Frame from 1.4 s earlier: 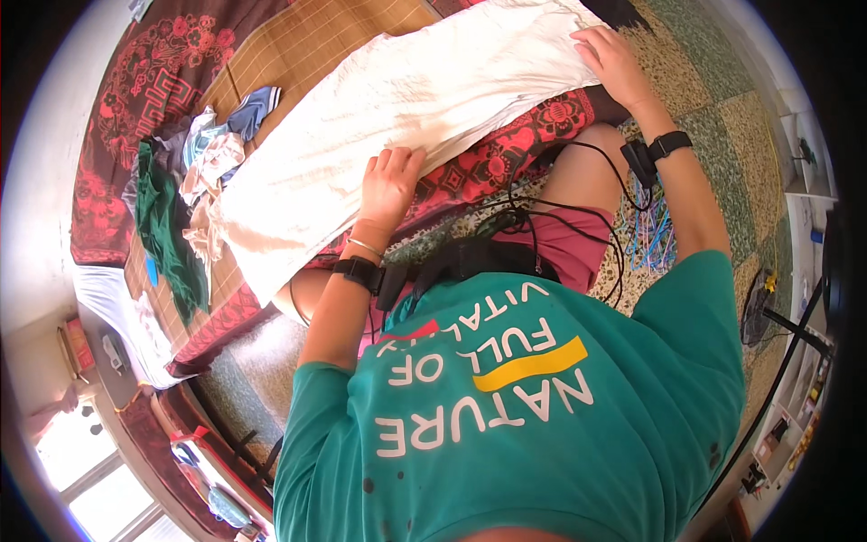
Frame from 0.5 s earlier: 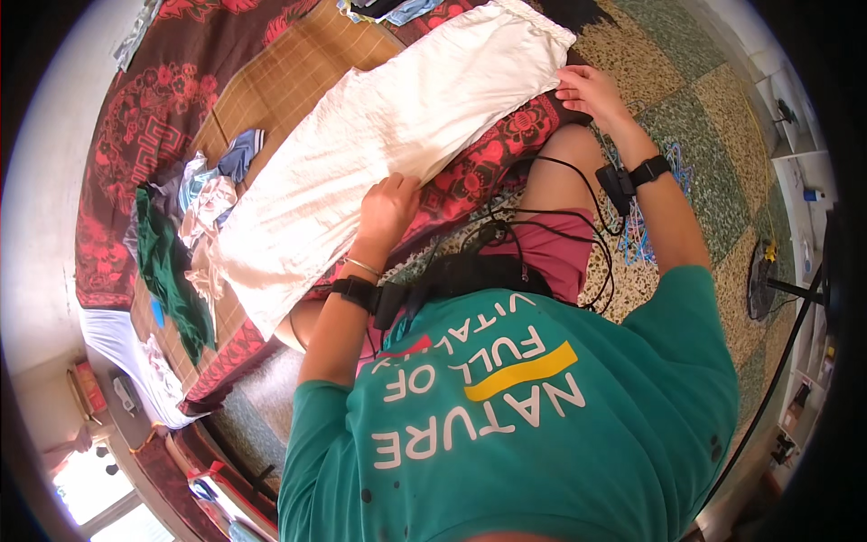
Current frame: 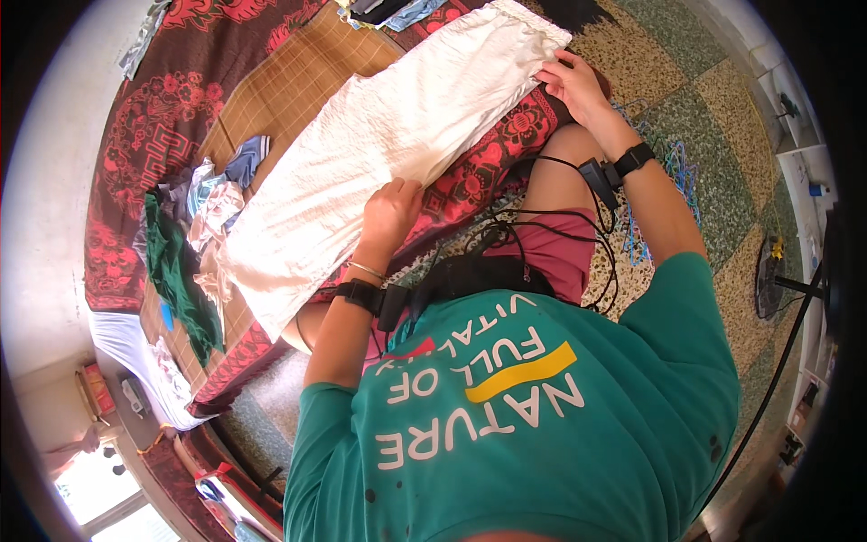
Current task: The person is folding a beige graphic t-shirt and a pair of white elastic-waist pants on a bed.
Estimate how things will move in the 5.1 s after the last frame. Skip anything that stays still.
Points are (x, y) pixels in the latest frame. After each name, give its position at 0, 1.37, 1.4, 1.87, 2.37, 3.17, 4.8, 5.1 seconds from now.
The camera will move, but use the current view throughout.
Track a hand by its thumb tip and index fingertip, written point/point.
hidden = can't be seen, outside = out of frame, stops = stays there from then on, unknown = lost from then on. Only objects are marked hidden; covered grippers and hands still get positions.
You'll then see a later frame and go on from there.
white elastic-waist pants: (383, 142) (378, 148) (377, 148) (374, 150) (377, 149) (375, 151) (337, 185) (330, 194)
right hand: (544, 62)/(551, 56) (528, 67)/(519, 57) (526, 68)/(517, 57) (545, 54)/(539, 42) (550, 68)/(546, 53) (548, 55)/(553, 47) (423, 90)/(408, 64) (424, 146)/(405, 127)

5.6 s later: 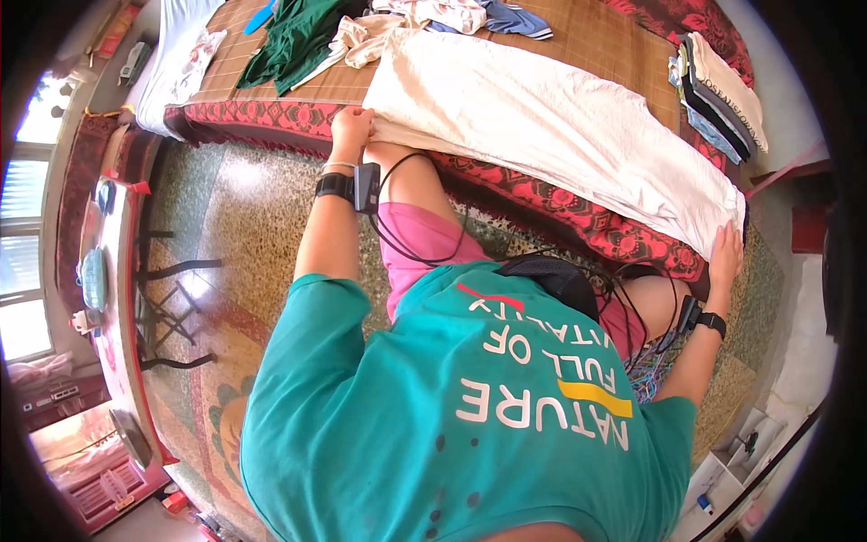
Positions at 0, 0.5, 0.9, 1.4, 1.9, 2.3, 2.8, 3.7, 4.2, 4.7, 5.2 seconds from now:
white elastic-waist pants: (555, 125) (573, 134) (578, 137) (581, 135) (572, 135) (578, 131) (584, 137) (589, 140) (586, 147) (595, 151) (601, 129)
left hand: (370, 111)/(365, 114) (373, 108)/(369, 114) (344, 113)/(342, 115) (358, 118)/(357, 130) (368, 97)/(370, 107) (359, 71)/(359, 78) (360, 98)/(346, 99) (576, 188)/(577, 183) (596, 134)/(593, 122) (614, 113)/(599, 82) (626, 118)/(607, 88)
right hand: (717, 228)/(729, 219) (715, 231)/(726, 224) (716, 236)/(726, 229) (733, 239)/(739, 237) (722, 238)/(725, 241) (725, 241)/(727, 243) (730, 240)/(729, 243) (729, 233)/(725, 244) (733, 228)/(727, 237) (755, 243)/(753, 229) (768, 152)/(776, 135)

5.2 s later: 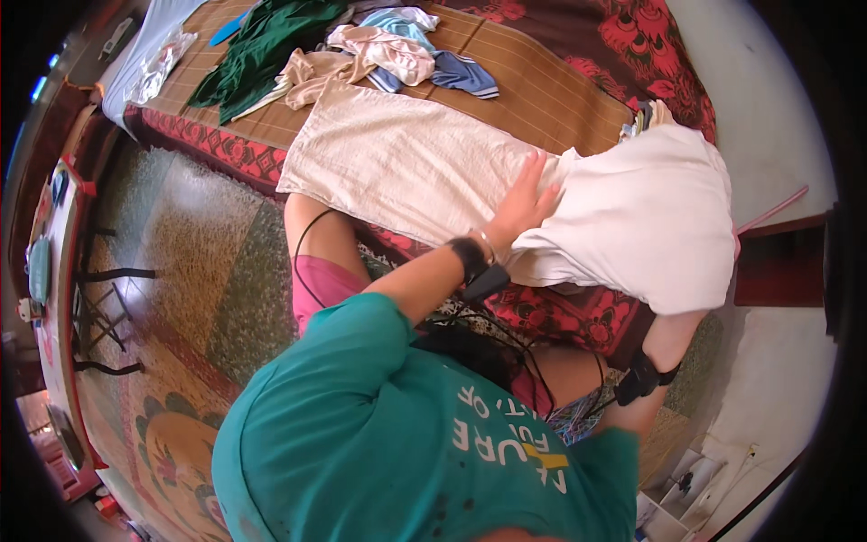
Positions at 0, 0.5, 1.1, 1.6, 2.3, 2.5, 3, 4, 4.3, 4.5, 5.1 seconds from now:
white elastic-waist pants: (522, 203) (388, 156) (411, 156) (415, 157) (414, 173) (414, 173) (406, 174) (407, 173) (407, 172) (408, 173) (457, 175)
left hand: (555, 191)/(541, 157) (481, 209)/(502, 213) (497, 260)/(515, 260) (481, 236)/(503, 236) (453, 208)/(482, 211) (451, 207)/(480, 210) (451, 208)/(481, 209) (459, 210)/(490, 215) (457, 211)/(488, 215) (453, 212)/(485, 216) (543, 257)/(549, 250)
right hand: (707, 239)/(722, 219) (398, 39)/(388, 37) (322, 117)/(355, 94) (314, 135)/(331, 112) (511, 148)/(513, 131) (507, 152)/(509, 142) (503, 148)/(508, 139) (508, 151)/(515, 140) (519, 167)/(533, 154) (524, 171)/(534, 155) (576, 157)/(575, 131)

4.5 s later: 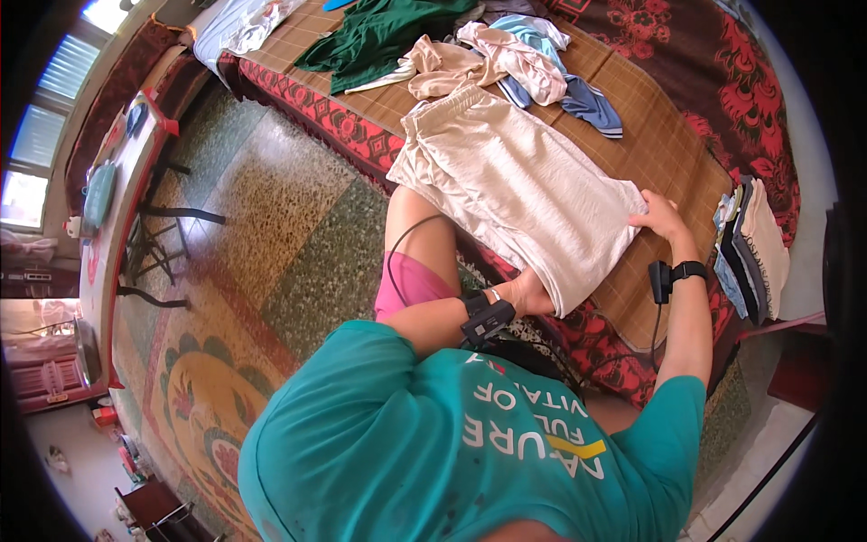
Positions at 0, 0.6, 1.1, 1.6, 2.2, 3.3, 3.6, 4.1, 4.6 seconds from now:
white elastic-waist pants: (522, 192) (567, 206) (570, 201) (574, 210) (575, 213) (584, 217) (575, 216) (573, 220) (574, 223)
left hand: (560, 245)/(587, 258) (628, 312)/(635, 306) (599, 260)/(598, 269) (509, 200)/(503, 156) (560, 179)/(556, 153) (527, 209)/(522, 158) (474, 155)/(449, 131) (604, 186)/(601, 155) (623, 196)/(617, 161)
right hand: (629, 220)/(640, 206) (677, 218)/(682, 192) (612, 278)/(629, 251) (612, 291)/(631, 268) (638, 203)/(645, 193) (601, 288)/(625, 264) (641, 271)/(649, 273) (651, 267)/(644, 267) (664, 264)/(652, 250)

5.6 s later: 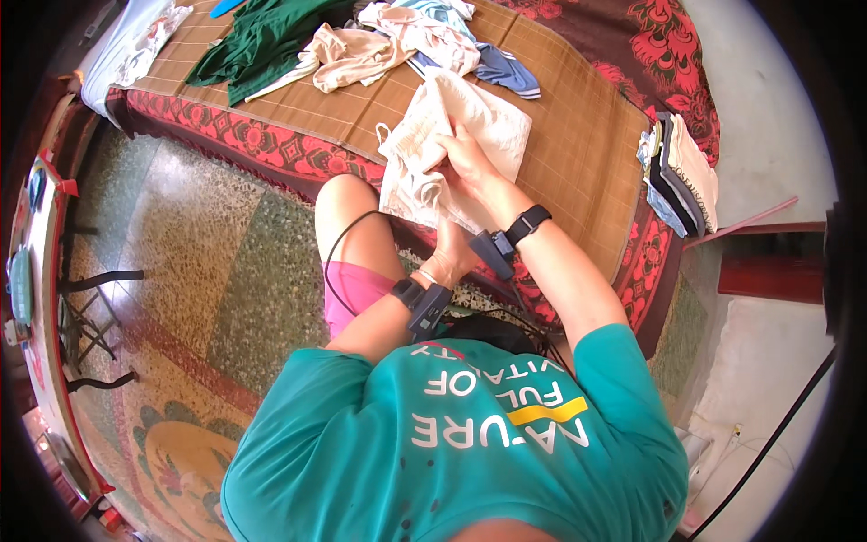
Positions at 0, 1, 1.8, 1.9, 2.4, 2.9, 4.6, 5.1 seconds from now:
white elastic-waist pants: (454, 149) (449, 159) (529, 193) (534, 194) (525, 191) (524, 191) (531, 193) (531, 190)
left hand: (451, 191)/(487, 192) (432, 217)/(424, 212) (495, 158)/(489, 134) (517, 180)/(514, 149) (527, 194)/(530, 157) (521, 179)/(515, 143) (454, 225)/(480, 211) (453, 209)/(475, 195)
right hand: (433, 134)/(436, 113) (506, 116)/(515, 112) (574, 235)/(597, 219) (568, 219)/(590, 199) (540, 195)/(562, 174) (555, 192)/(579, 175) (539, 266)/(556, 238) (544, 256)/(557, 236)

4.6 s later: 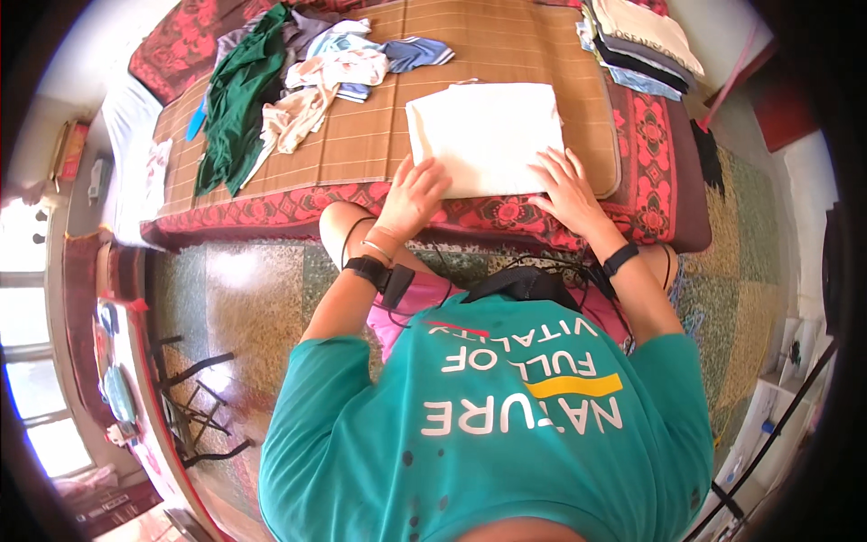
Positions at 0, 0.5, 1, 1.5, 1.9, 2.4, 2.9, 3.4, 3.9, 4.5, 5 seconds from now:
white elastic-waist pants: (485, 138) (484, 136) (483, 130) (488, 137) (477, 137) (473, 124) (480, 125) (466, 124) (469, 127) (473, 123) outside
left hand: (436, 201)/(448, 178) (430, 188)/(438, 167) (422, 180)/(428, 160) (388, 79)/(397, 76) (410, 92)/(412, 100) (477, 139)/(466, 110) (507, 133)/(506, 106) (509, 158)/(505, 127) (413, 143)/(391, 131) (419, 118)/(424, 119) outside
right hand: (534, 199)/(534, 165) (534, 187)/(532, 162) (550, 171)/(548, 157) (586, 87)/(585, 77) (531, 85)/(534, 88) (512, 136)/(516, 111) (540, 174)/(543, 162) (510, 129)/(515, 122) (523, 141)/(552, 131) (518, 127)/(511, 118) (650, 12)/outside

